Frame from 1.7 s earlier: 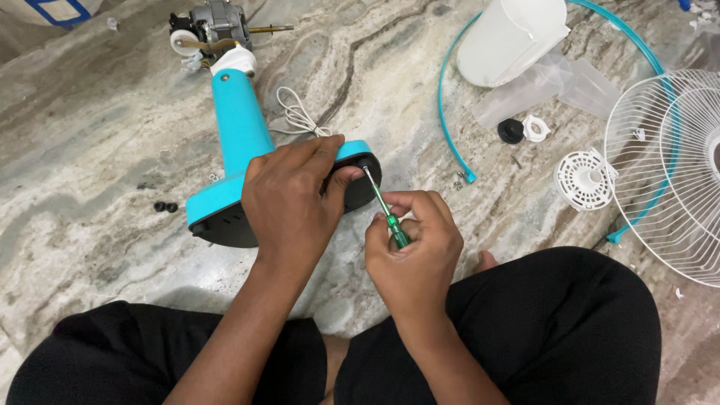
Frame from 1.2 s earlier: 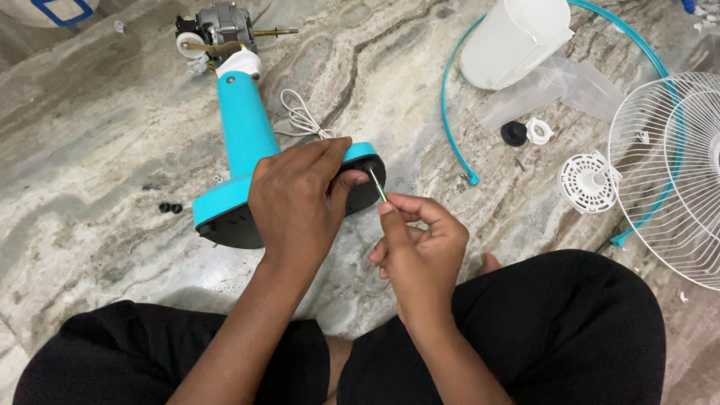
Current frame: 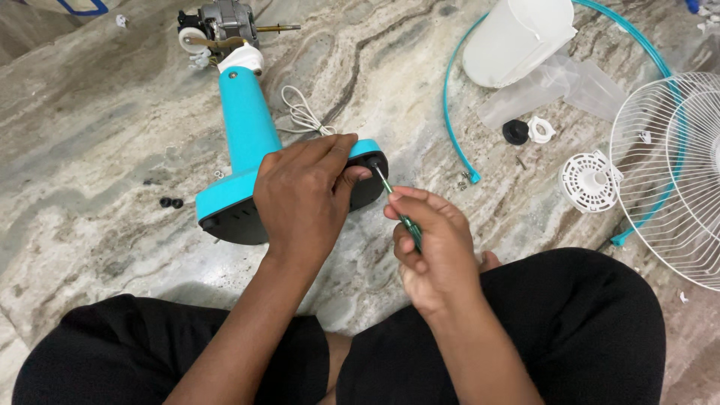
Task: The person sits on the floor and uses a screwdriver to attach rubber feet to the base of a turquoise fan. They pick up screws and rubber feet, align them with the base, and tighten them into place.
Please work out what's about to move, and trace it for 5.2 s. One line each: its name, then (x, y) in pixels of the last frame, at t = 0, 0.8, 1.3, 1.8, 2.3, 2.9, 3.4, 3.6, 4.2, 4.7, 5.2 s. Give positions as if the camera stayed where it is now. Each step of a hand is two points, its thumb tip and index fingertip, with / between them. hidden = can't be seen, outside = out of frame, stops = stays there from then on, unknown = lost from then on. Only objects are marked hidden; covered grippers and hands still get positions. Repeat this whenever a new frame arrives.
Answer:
green-handled screwdriver: (402, 213) (397, 216) (391, 203) (385, 191) (394, 212) (396, 212) (392, 213) (390, 212) (387, 210) (385, 200) (384, 199)
right hand: (400, 199)/(396, 192) (391, 202)/(391, 197) (385, 215)/(387, 195) (391, 206)/(390, 191) (385, 210)/(386, 195) (396, 202)/(392, 192) (382, 203)/(386, 192) (378, 200)/(380, 192) (373, 203)/(381, 191) (384, 199)/(382, 192) (377, 203)/(380, 189)

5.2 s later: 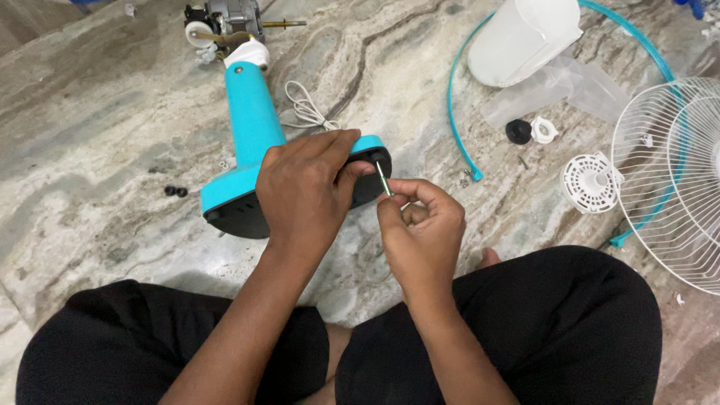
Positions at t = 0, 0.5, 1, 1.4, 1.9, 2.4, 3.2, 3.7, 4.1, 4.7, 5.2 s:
green-handled screwdriver: (389, 192) (396, 204) (390, 193) (385, 182) (395, 200) (391, 198) (400, 188) (396, 185) (408, 191) (408, 193) (419, 189)
left hand: (372, 167)/(354, 135) (372, 167)/(352, 133) (372, 167)/(353, 134) (373, 164)/(355, 133) (372, 165)/(354, 132) (372, 167)/(356, 134) (375, 165)/(353, 137) (375, 168)/(353, 137) (354, 172)/(332, 133) (204, 169)/(196, 159) (188, 198)/(180, 181)
right hand: (382, 197)/(385, 183) (388, 195)/(391, 184) (385, 194)/(384, 182) (383, 196)/(382, 192) (387, 192)/(390, 187) (393, 188)/(389, 187) (398, 195)/(398, 195) (394, 194)/(395, 193) (391, 194)/(400, 185) (393, 198)/(397, 186) (406, 193)/(410, 185)

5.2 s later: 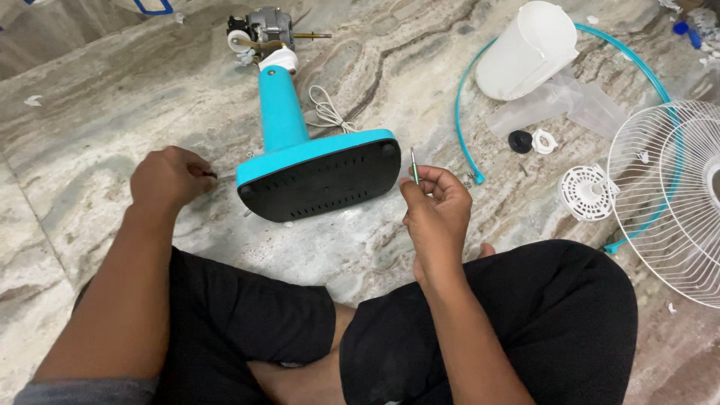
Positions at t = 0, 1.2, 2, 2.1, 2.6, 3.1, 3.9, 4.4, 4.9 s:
green-handled screwdriver: (415, 175) (407, 181) (380, 206) (392, 198) (420, 183) (398, 182) (376, 189) (375, 191) (358, 198)
black rubber foot: (212, 174) hidden hidden hidden hidden hidden hidden hidden (332, 203)
left hand: (212, 187)/(206, 171) (326, 201)/(316, 187) (331, 220)/(329, 208) (276, 180)/(270, 175) (266, 195)/(255, 172) (182, 166)/(172, 159) (255, 193)/(252, 179) (263, 201)/(264, 192) (244, 200)/(250, 195)
right hand: (403, 177)/(408, 172) (383, 183)/(385, 185) (352, 217)/(355, 217) (369, 202)/(368, 214) (403, 185)/(402, 181) (376, 186)/(376, 177) (349, 191)/(353, 193) (348, 196)/(352, 195) (329, 212)/(333, 199)

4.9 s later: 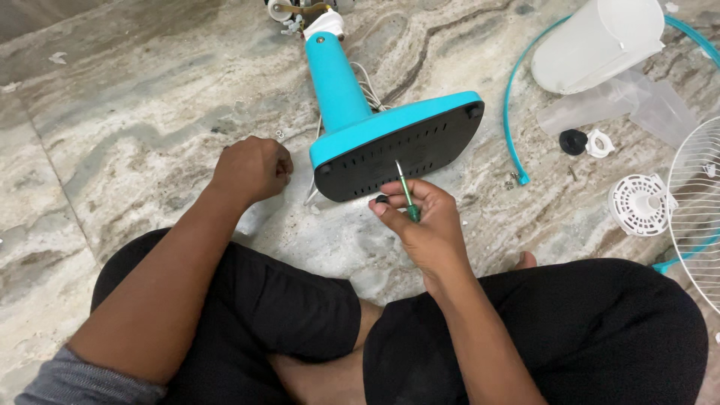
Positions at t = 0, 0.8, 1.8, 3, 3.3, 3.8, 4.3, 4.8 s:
green-handled screwdriver: (407, 195) (399, 198) (395, 196) (400, 192) (392, 194) (403, 191) (397, 190) (404, 192)
black rubber foot: (381, 199) (374, 203) (373, 201) (371, 199) (370, 199) (366, 198) stops
left hand: (277, 182)/(284, 176) (265, 138)/(266, 131) (264, 118)/(268, 120) (363, 204)/(367, 202) (363, 203)/(366, 202) (369, 207)/(373, 190) (362, 204)/(364, 187) (364, 208)/(367, 191)

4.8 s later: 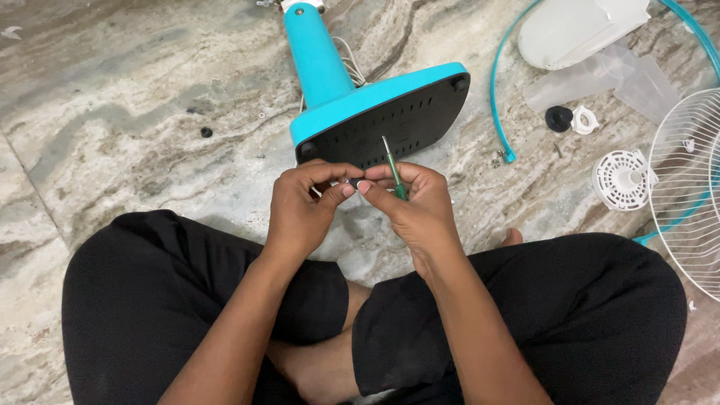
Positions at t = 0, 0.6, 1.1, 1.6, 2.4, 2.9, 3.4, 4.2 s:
left hand: (355, 189)/(358, 171) (357, 194)/(358, 181) (355, 193)/(355, 179) (345, 176)/(356, 179) (357, 184)/(362, 181) (360, 189)/(360, 183) (359, 188)/(360, 183) (355, 184)/(356, 182)

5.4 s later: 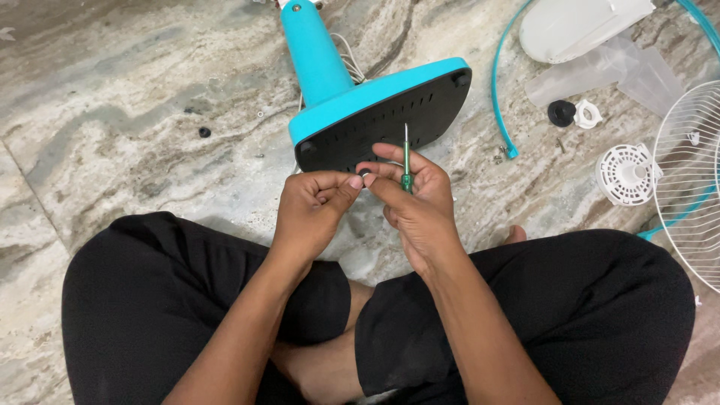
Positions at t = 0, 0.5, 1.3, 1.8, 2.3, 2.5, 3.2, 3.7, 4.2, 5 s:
green-handled screwdriver: (406, 161) (405, 161) (405, 161) (404, 162) (383, 178) (380, 181) (396, 170) stops
black rubber foot: (364, 173) (364, 177) (361, 172) (360, 173) (340, 172) (336, 169) (352, 172) (349, 176) (353, 179) (362, 178)
small silver screw: hidden hidden (361, 172) (362, 181) (363, 189) (363, 192) (364, 175) stops
left hand: (360, 181)/(368, 190) (360, 184)/(365, 193) (354, 170)/(356, 199) (352, 167)/(359, 197) (333, 166)/(360, 175) (330, 164)/(351, 176) (342, 164)/(362, 186) (340, 166)/(350, 193) (346, 168)/(356, 200) (355, 167)/(360, 194)
right hand: (368, 179)/(374, 149) (369, 183)/(373, 153) (365, 180)/(376, 148) (361, 183)/(373, 152) (363, 191)/(361, 179) (365, 197)/(363, 181) (364, 181)/(370, 177) (358, 185)/(359, 176) (357, 188)/(360, 178) (360, 186)/(367, 178)

